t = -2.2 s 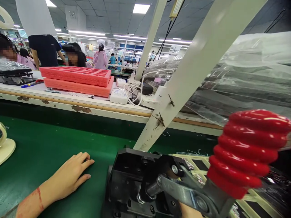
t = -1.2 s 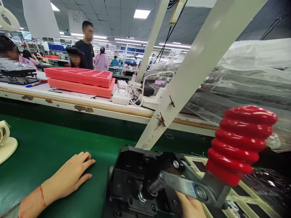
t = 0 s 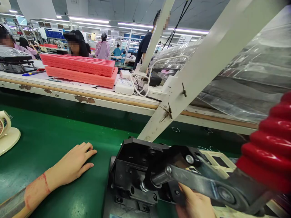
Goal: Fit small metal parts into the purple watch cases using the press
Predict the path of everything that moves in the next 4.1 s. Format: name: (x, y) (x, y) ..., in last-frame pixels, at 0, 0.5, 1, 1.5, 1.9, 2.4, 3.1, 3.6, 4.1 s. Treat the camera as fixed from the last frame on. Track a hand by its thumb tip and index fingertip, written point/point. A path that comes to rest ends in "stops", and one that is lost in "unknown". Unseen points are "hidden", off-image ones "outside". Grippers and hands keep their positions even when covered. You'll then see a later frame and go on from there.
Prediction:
right hand: (166, 176)/(174, 169) (165, 175)/(169, 168) (168, 176)/(175, 174) (178, 172)/(169, 166) (168, 177)/(166, 165) (169, 173)/(168, 168) (173, 168)/(171, 161) (172, 171)/(171, 160) (180, 169)/(173, 164)

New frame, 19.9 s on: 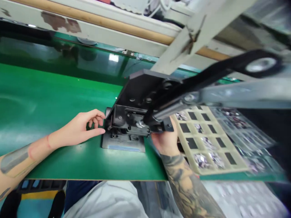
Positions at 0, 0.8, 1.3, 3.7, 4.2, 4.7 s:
black toggle press with red handle: (141, 112) (125, 93) (130, 97) stops
left hand: (104, 129)/(104, 122) (110, 138)/(110, 116) (108, 128)/(101, 128) unknown

